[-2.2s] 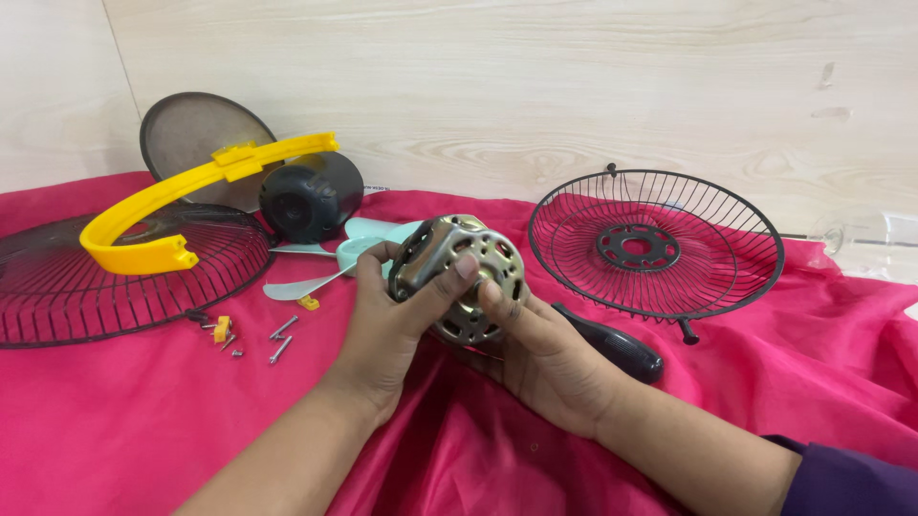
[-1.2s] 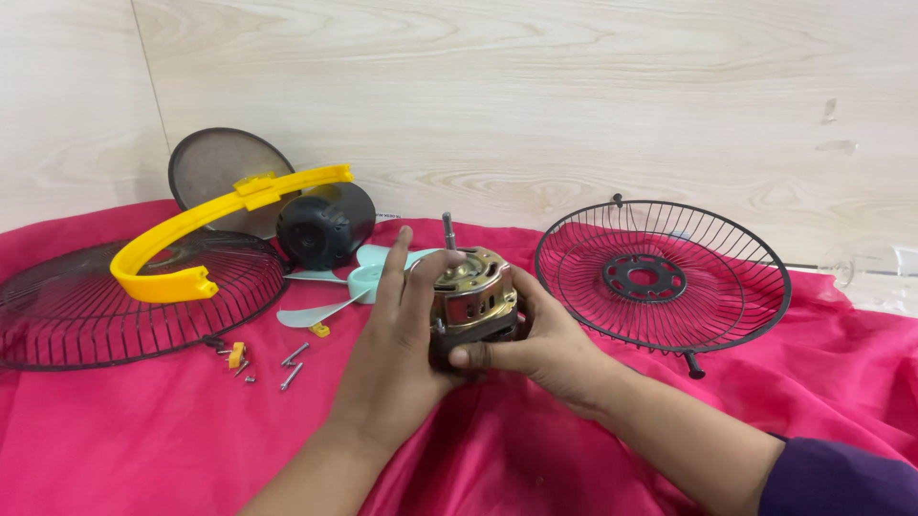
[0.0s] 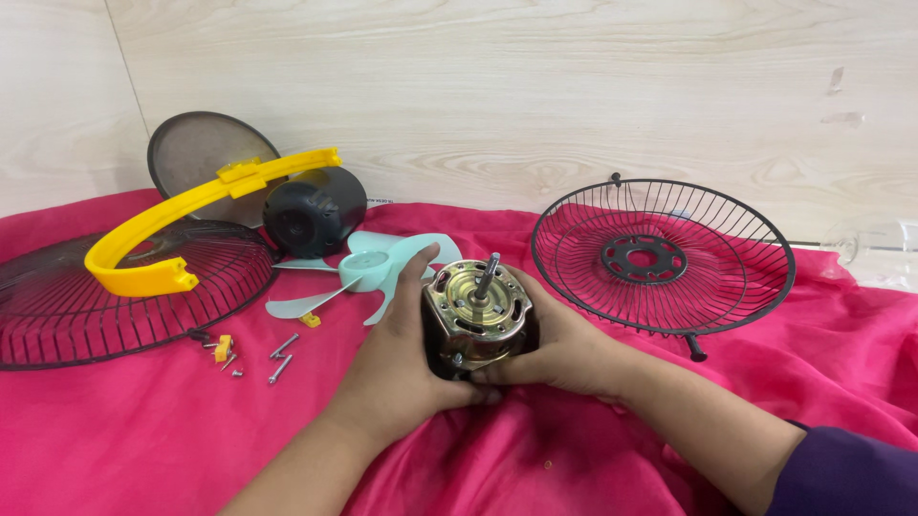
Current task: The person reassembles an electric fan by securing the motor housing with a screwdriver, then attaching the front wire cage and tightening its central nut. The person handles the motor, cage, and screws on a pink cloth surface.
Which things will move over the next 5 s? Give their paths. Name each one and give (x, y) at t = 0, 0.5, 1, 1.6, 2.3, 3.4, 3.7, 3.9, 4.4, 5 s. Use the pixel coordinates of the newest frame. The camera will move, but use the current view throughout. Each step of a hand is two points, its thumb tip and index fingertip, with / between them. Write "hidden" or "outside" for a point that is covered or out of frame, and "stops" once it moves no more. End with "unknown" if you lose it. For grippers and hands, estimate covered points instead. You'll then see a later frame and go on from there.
brass-colored fan motor: (476, 315) (445, 303) (420, 301) (440, 295) (442, 284) (443, 300) stops
black wire cage with central hub and side pegs: (643, 259) (643, 259) (643, 259) (650, 262) (632, 230) (452, 223) (448, 224) (454, 213) (455, 227) (447, 260)
left hand: (489, 395)/(434, 246) (471, 351)/(412, 258) (454, 323)/(373, 273) (468, 330)/(397, 268) (461, 329)/(405, 243) (199, 223)/(334, 198) (300, 219)/(348, 209) (309, 229)/(352, 206) (329, 256)/(375, 223) (224, 203)/(392, 241)
right hand: (488, 375)/(485, 273) (556, 299)/(554, 232) (565, 309)/(561, 282) (592, 324)/(584, 284) (587, 259)/(582, 246) (522, 313)/(462, 293) (561, 297)/(486, 292) (575, 287)/(517, 202) (584, 250)/(564, 207) (599, 279)/(558, 232)

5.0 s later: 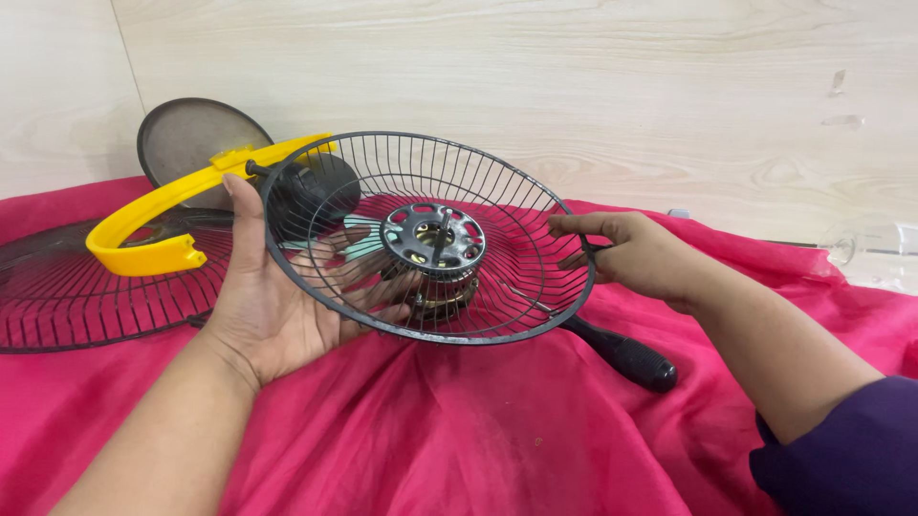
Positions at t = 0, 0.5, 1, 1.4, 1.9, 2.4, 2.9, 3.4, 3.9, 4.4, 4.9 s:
black wire cage with central hub and side pegs: (433, 236) (431, 252) (431, 241) (435, 244) (434, 245) (438, 252) (437, 251) (439, 261) (442, 256) stops
left hand: (216, 179)/(385, 224) (253, 187)/(373, 239) (267, 189)/(364, 230) (336, 265)/(379, 249) (334, 287)/(377, 259) (299, 217)/(348, 227) (316, 251)/(334, 228) (245, 184)/(328, 191) (275, 200)/(317, 206) (267, 203)/(317, 210) (265, 199)/(310, 216)
right hand: (592, 267)/(553, 221) (571, 266)/(550, 230) (561, 251)/(555, 227) (564, 244)/(563, 215) (564, 239)/(585, 212) (563, 247)/(563, 215) (568, 242)/(552, 236) (570, 254)/(555, 221) (572, 252)/(556, 218) (564, 256)/(567, 221) (571, 263)/(567, 218)

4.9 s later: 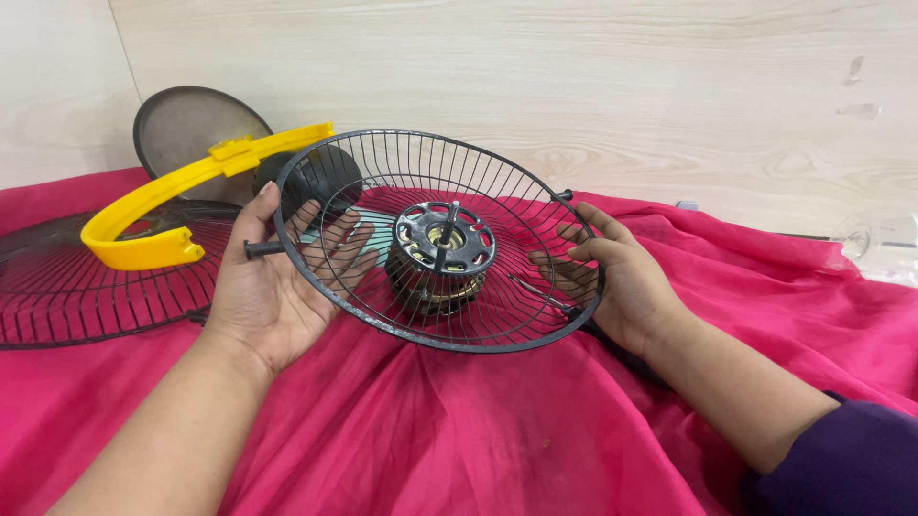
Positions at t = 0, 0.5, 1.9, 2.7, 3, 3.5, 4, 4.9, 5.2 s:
small silver screw: hidden hidden (228, 361) hidden hidden hidden hidden (399, 195) (412, 232)
left hand: (264, 186)/(311, 204) (252, 188)/(316, 202) (247, 200)/(288, 215) (255, 344)/(262, 329) (250, 342)/(258, 324) (249, 331)/(257, 305) (275, 242)/(274, 215) (383, 203)/(392, 180) (401, 234)/(415, 213)
right hand: (579, 251)/(575, 205) (575, 248)/(578, 209) (468, 335)/(450, 276) (472, 318)/(452, 278) (472, 318)/(452, 278) (471, 317)/(451, 277) (473, 317)/(453, 276) (465, 316)/(449, 275) (463, 327)/(448, 273)

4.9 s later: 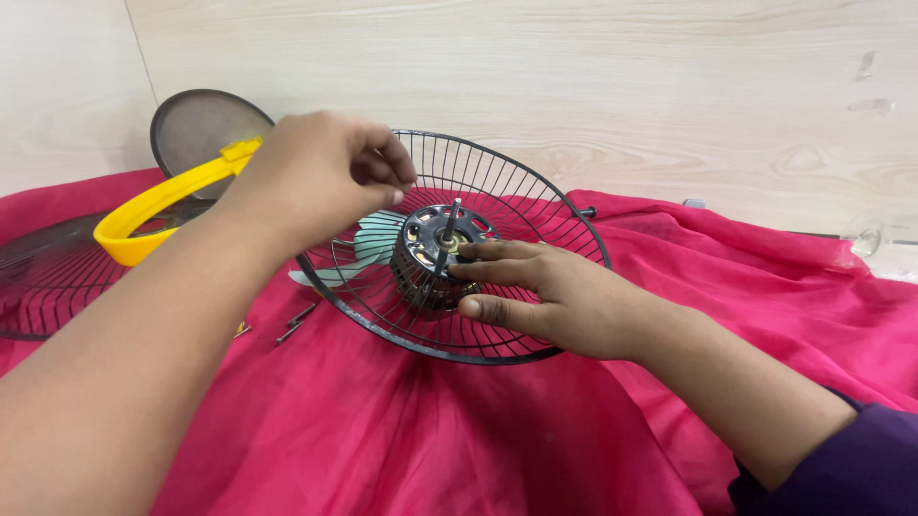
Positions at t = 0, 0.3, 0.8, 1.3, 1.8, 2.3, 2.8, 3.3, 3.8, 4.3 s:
small silver screw: (403, 191) (416, 228) (413, 230) (412, 227) (418, 229) (418, 234) (416, 247) (417, 242) stops
left hand: (387, 199)/(396, 177) (405, 230)/(419, 209) (401, 237)/(415, 215) (397, 235)/(414, 211) (406, 235)/(422, 212) (405, 240)/(425, 209) (402, 248)/(420, 226) (398, 243)/(419, 224) (410, 244)/(421, 229) (403, 247)/(407, 233)
right hand: (468, 312)/(453, 271) (467, 323)/(452, 269) (458, 319)/(449, 267) (457, 321)/(445, 272) (463, 320)/(449, 269) (467, 330)/(449, 270) stops

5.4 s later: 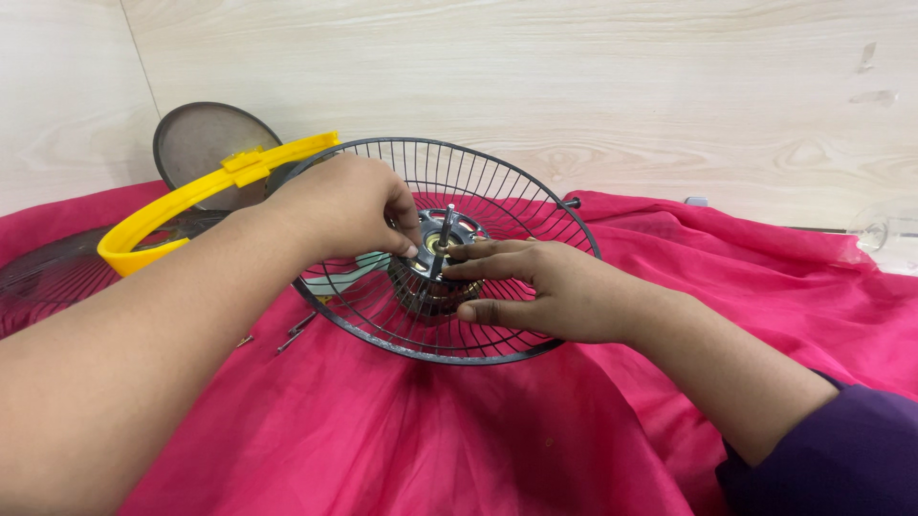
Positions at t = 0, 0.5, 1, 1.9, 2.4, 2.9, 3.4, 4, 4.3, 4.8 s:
black wire cage with central hub and side pegs: (442, 244) (447, 244) (425, 243) (416, 239) (423, 235) (428, 241) stops
black-handled screwdriver: hidden (620, 319) (620, 319) (620, 319) (620, 319) (620, 319) (620, 319) (618, 284) (614, 139) (506, 121)
small silver screw: (417, 251) (415, 243) (394, 254) (389, 256) (396, 254) stops
left hand: (402, 253)/(409, 237) (403, 247)/(402, 236) (382, 258)/(379, 248) (383, 259)/(379, 248) (388, 261)/(387, 246) (389, 263)/(389, 249) (388, 264)/(389, 250) (391, 265)/(388, 249) (392, 266)/(388, 247) (386, 273)/(373, 220)
right hand: (467, 321)/(444, 276) (517, 254)/(503, 231) (561, 210)/(569, 194) (548, 201)/(547, 174) (575, 196)/(560, 209) (550, 242)/(570, 182) (580, 211)/(587, 227) (628, 290)/(628, 271) (634, 165)/(649, 137) (538, 86)/(581, 32)

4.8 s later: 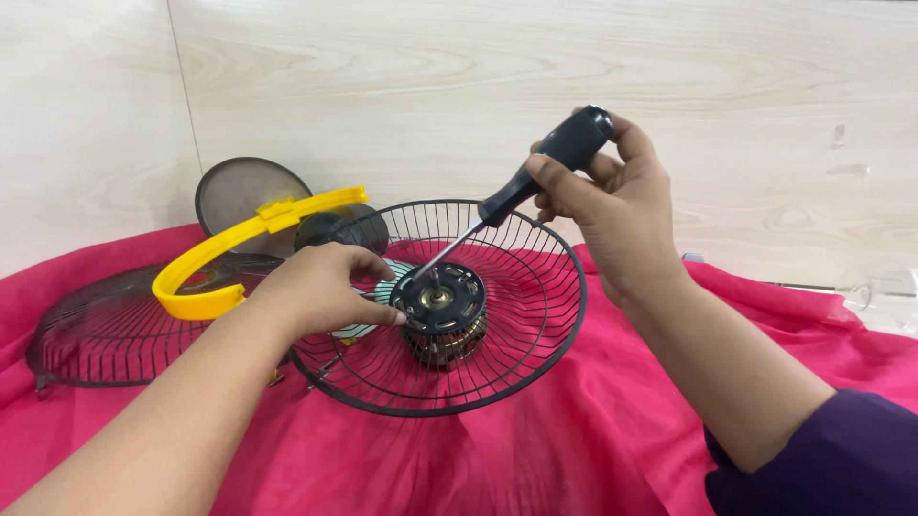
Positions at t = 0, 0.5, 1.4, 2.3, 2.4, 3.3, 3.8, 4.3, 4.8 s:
brass-colored fan motor: (443, 324) (443, 324) (443, 324) (443, 324) (443, 324) (448, 318) (463, 313) stops
black wire cage with central hub and side pegs: (440, 298) (440, 298) (438, 302) (434, 304) (433, 305) (448, 295) (477, 287) stops
black-handled screwdriver: (511, 196) (428, 207) (323, 230) (253, 284) (249, 304) (268, 371) (298, 365) (330, 406) (334, 368)
small silver screw: (410, 310) (410, 310) (410, 310) (410, 310) (410, 310) (410, 310) (410, 310) (382, 369) hidden
left hand: (399, 322)/(388, 272) (430, 247)/(389, 182) (327, 216)/(270, 179) (215, 228)/(222, 228) (216, 244)/(225, 243) (327, 292)/(297, 273) (308, 288)/(302, 229) (374, 371)/(382, 350) (358, 298)/(349, 282)
right hand: (539, 163)/(577, 116) (434, 223)/(417, 119) (447, 372)/(446, 289) (410, 332)/(392, 296) (412, 333)/(397, 313) (446, 304)/(430, 282) (476, 292)/(459, 269) (476, 296)/(457, 271) (476, 300)/(454, 255)

